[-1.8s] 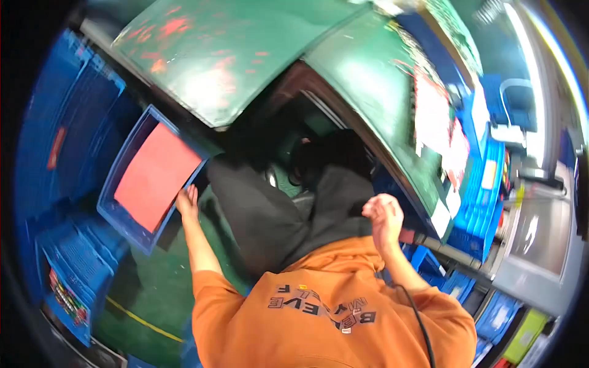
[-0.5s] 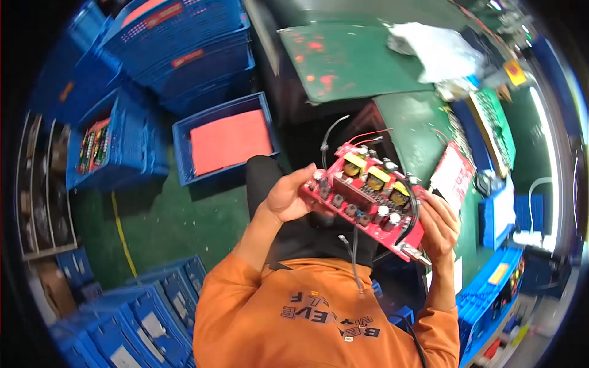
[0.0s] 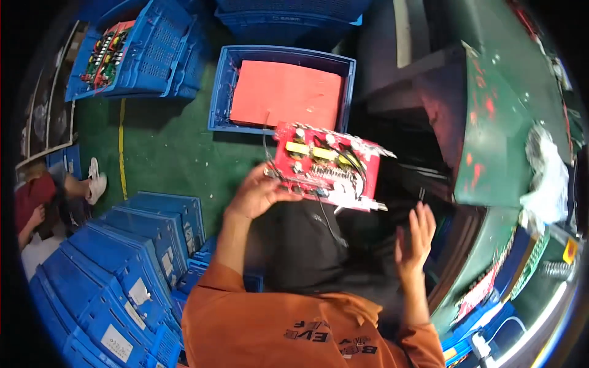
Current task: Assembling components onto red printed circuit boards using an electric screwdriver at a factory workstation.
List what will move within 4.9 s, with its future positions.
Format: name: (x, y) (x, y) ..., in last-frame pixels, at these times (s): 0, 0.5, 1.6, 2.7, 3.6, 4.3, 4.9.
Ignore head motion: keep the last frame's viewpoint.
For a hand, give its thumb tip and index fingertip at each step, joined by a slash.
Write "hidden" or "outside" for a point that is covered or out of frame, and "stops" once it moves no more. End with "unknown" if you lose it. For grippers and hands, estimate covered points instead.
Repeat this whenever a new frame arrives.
red circuit board: (327, 167) (304, 83) (310, 82) stops
red circuit board: (479, 292) (479, 292) (479, 292) (381, 260) (301, 113) (308, 111) (308, 111)
left hand: (278, 179)/(289, 159) (282, 94)/(286, 87) (281, 115)/(281, 112) (339, 263)/(366, 244) (274, 117)/(276, 113) (278, 123)/(274, 119) (469, 260)/(476, 260)
right hand: (402, 230)/(408, 213) (363, 255)/(370, 241) (438, 326)/(435, 317) (420, 294)/(421, 291) (367, 224)/(369, 210) (362, 243)/(370, 229) (372, 319)/(379, 311)

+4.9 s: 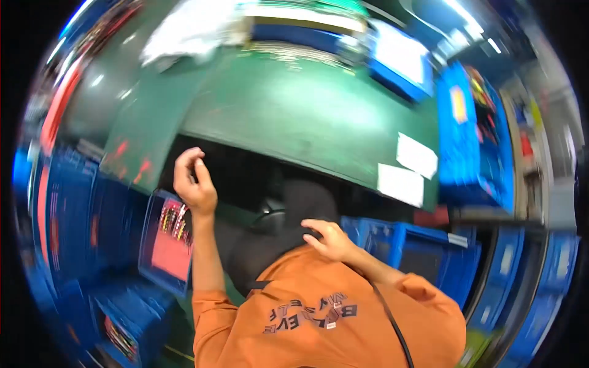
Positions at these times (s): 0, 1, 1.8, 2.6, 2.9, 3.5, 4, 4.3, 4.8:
pink foam sheet: hidden (363, 350) (330, 330) outside (564, 267) (500, 172) (497, 168) stops
left hand: (197, 161)/(196, 152) (298, 140)/(309, 112) (288, 143)/(303, 123) (274, 150)/(294, 129) (283, 155)/(307, 137) (281, 155)/(304, 137) (292, 154)/(307, 129) (287, 146)/(307, 127) (284, 133)/(299, 117)
right hand: (308, 237)/(306, 226) (329, 337)/(329, 336) (305, 337)/(303, 332) outside (526, 266)/(533, 253) (503, 222)/(510, 206) (344, 364)/(345, 363) (307, 334)/(306, 331) (301, 321)/(300, 323)

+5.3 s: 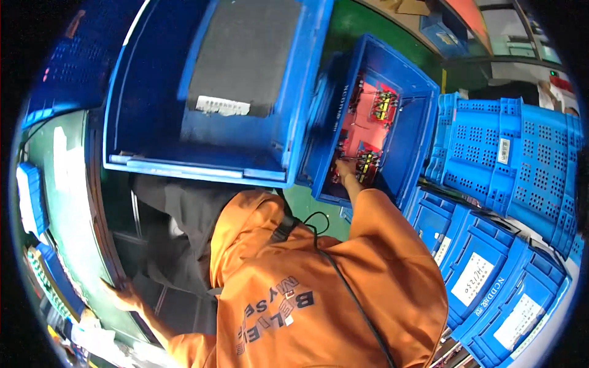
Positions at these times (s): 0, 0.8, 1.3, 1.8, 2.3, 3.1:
red circuit board: (341, 156) (434, 70) (75, 265) (70, 214) (70, 214) (77, 226)
left hand: (117, 271)/(99, 268) (119, 271)/(98, 269) (94, 293)/(89, 276) (88, 243)/(84, 235) (89, 243)/(84, 239) (121, 252)/(104, 253)
right hand: (341, 160)/(345, 160) (431, 139)/(453, 98) (65, 245)/(61, 259) (81, 150)/(58, 155) (137, 148)/(129, 110) (399, 149)/(399, 151)

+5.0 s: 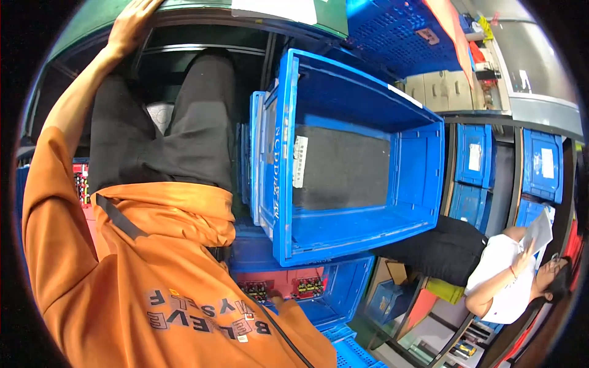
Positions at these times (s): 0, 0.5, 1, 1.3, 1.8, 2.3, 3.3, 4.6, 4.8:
red circuit board: (255, 291) (257, 290) (261, 296) (277, 310) outside hidden hidden outside outside
left hand: (155, 14)/outside (160, 6)/outside (158, 10)/outside (155, 16)/outside (142, 34)/(149, 8) unknown
right hand: (267, 287)/(271, 281) (266, 284)/(267, 284) (273, 297)/(273, 295) (302, 314)/(302, 313) (515, 299)/(552, 216) unknown

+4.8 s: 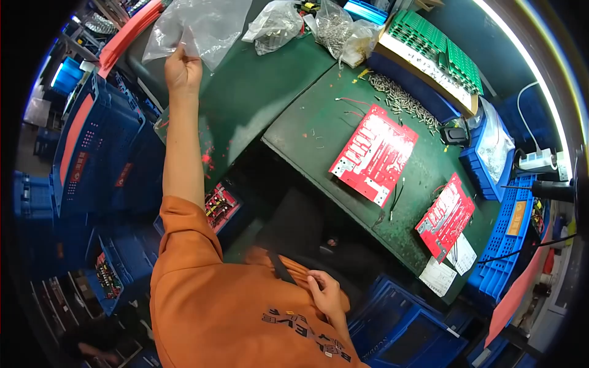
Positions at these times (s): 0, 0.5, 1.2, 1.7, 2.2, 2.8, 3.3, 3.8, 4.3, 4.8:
large clear plastic bag: (201, 26) (231, 25) (314, 20) (305, 26) (297, 33) (331, 48) stops
zip bag of metal parts: (274, 26) (274, 26) (274, 26) (274, 26) (274, 26) (274, 26) (249, 47) (217, 96) (226, 87) (254, 47)
left hand: (181, 42)/(183, 32) (204, 34)/(209, 22) (301, 41)/(305, 42) (258, 55)/(244, 50) (263, 49)/(256, 46) (269, 48)/(243, 33) (236, 61)/(239, 68) (188, 105)/(194, 110) (248, 104)/(232, 96) (260, 59)/(244, 55)

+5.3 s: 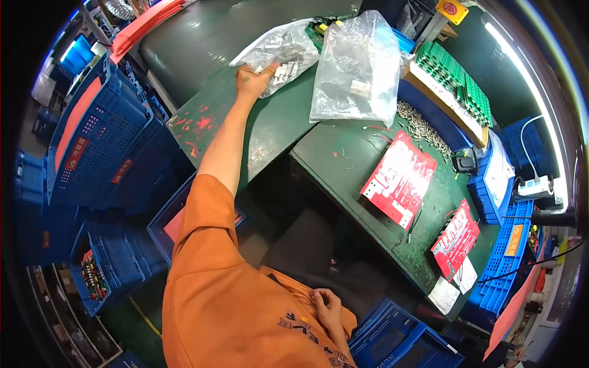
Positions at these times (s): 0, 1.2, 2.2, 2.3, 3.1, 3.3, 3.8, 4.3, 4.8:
zip bag of metal parts: (279, 55) (252, 103) (257, 113) (257, 113) (261, 106) (263, 104) (262, 103) (266, 108) (264, 110)
left hand: (279, 65)/(264, 73) (227, 112)/(224, 101) (262, 88)/(268, 77) (261, 88)/(266, 78) (279, 66)/(274, 68) (278, 65)/(273, 71) (278, 66)/(276, 70) (282, 75)/(273, 74) (296, 76)/(289, 76)
right hand: (316, 292)/(314, 292) (329, 289)/(326, 286) (305, 81)/(307, 78) (305, 80)/(307, 78) (298, 83)/(300, 76) (299, 81)/(298, 81) (304, 81)/(307, 79) (299, 77)/(326, 67) (303, 80)/(316, 74)

